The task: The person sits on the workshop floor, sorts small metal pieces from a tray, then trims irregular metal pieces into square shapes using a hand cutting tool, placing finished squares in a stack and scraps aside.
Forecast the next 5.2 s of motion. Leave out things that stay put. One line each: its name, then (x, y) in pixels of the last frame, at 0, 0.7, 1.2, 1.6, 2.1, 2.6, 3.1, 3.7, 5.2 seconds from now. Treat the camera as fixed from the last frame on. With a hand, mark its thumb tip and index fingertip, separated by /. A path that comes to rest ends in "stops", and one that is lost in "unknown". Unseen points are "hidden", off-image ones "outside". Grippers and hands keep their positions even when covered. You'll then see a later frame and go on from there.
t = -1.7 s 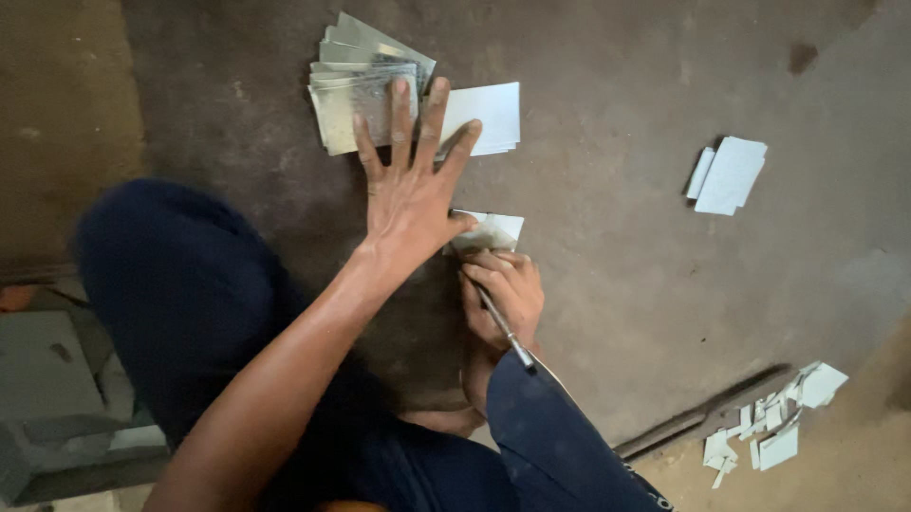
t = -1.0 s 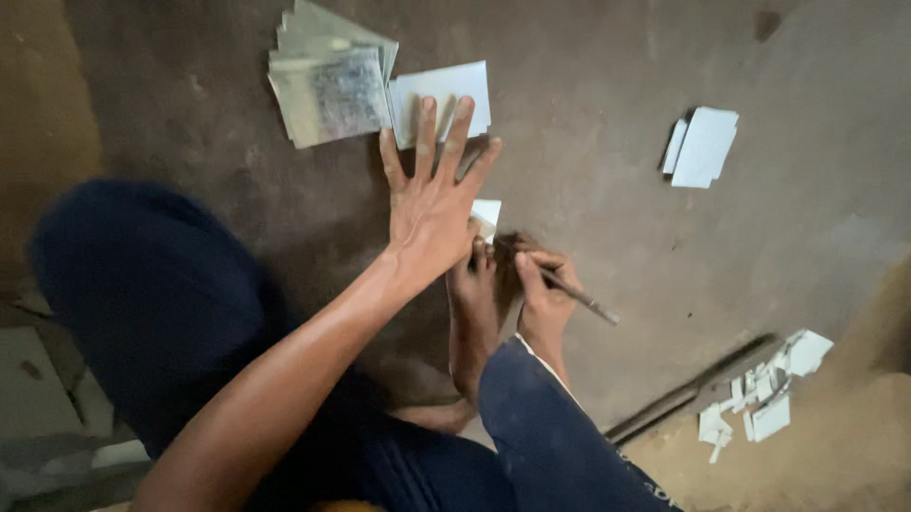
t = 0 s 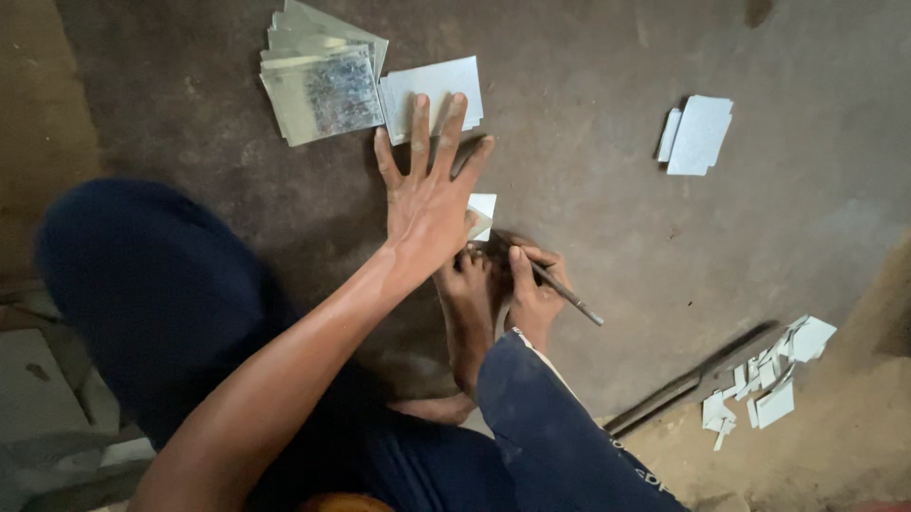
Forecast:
thin metal scriber: (554, 283) (530, 272) stops
small stack of rectangular metal plates: (478, 216) (480, 212) (458, 210) (462, 180) (435, 220) (445, 228) (442, 229) (404, 199) (555, 195)
left hand: (470, 212)/(490, 138) (478, 209)/(496, 128) (430, 188)/(386, 111) (445, 204)/(385, 131) (460, 247)/(450, 156) (467, 254)/(463, 161) (464, 249)/(465, 174) (431, 208)/(423, 144) (465, 210)/(476, 181)
right hand: (483, 257)/(493, 245) (496, 267)/(505, 253) (491, 213)/(488, 198) (512, 206)/(513, 197) (456, 271)/(463, 209) (456, 273)/(460, 222) (454, 277)/(458, 225) (481, 120)/(484, 79) (593, 193)/(594, 187)

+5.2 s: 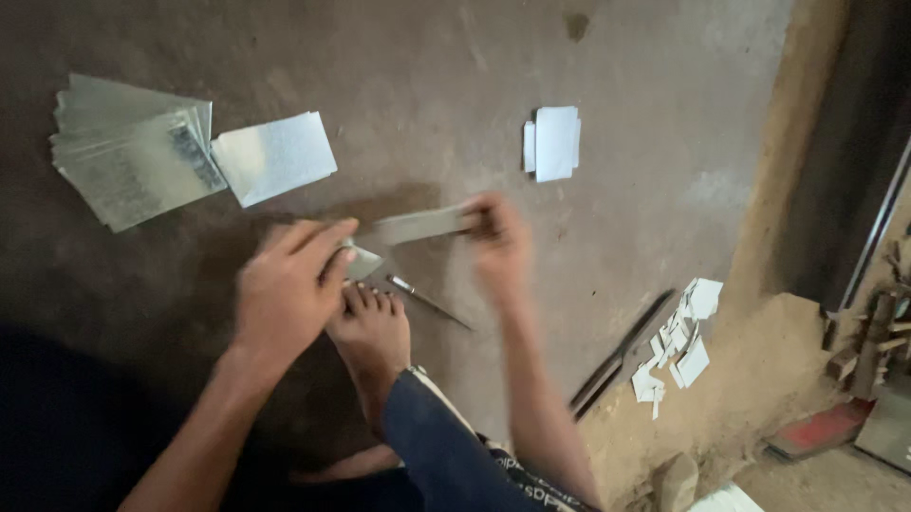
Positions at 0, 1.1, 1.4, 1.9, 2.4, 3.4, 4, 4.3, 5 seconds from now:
thin metal scriber: (430, 303) hidden hidden hidden hidden hidden hidden hidden (442, 323)
diamond-shaped metal template: (360, 262) (360, 262) hidden hidden hidden (335, 222) (336, 225) (338, 223) (333, 266)
small stack of rectangular metal plates: (424, 223) (543, 151) stops
stack of pale rectangular metal plates: (275, 158) (317, 212) (355, 263) (351, 264) (339, 237) (332, 217) (334, 222) (335, 223) (329, 263)
left hand: (339, 255)/(343, 224) (292, 215)/(301, 200) (324, 278)/(330, 259) (307, 280)/(309, 252) (291, 253)/(303, 230) (300, 235)/(275, 191) (320, 256)/(306, 213) (322, 256)/(306, 215) (382, 323)/(378, 283)
right hand: (470, 212)/(468, 206) (391, 260)/(377, 227) (392, 262)/(380, 236) (389, 261)/(383, 235) (377, 248)/(377, 215) (381, 220)/(389, 189) (361, 246)/(363, 208) (363, 246)/(366, 207) (434, 302)/(439, 298)

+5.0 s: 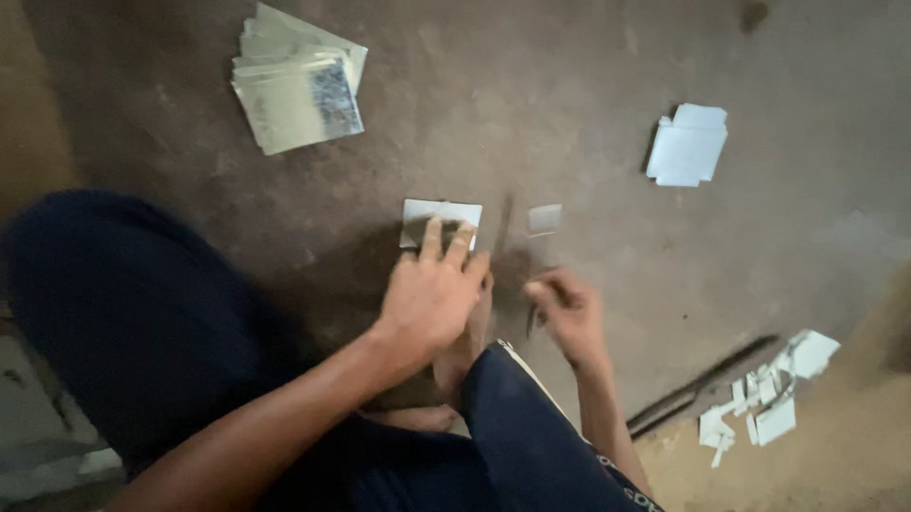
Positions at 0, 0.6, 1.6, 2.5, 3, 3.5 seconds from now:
thin metal scriber: (532, 307) (528, 245) (524, 204) (524, 216) (469, 310) (545, 286)
diamond-shaped metal template: (440, 229) (440, 230) (441, 228) (442, 226) (454, 229) (467, 233)
stack of pale rectangular metal plates: (440, 225) (440, 226) (442, 227) (443, 227) (459, 224) (471, 222)
left hand: (476, 294)/(479, 254) (459, 287)/(466, 252) (476, 294)/(474, 264) (449, 286)/(451, 268) (443, 193)/(498, 136) (470, 204)/(506, 140)
right hand: (525, 285)/(529, 282) (486, 228)/(490, 220) (463, 220)/(464, 209) (467, 207)/(472, 198) (422, 263)/(426, 259) (485, 253)/(493, 251)

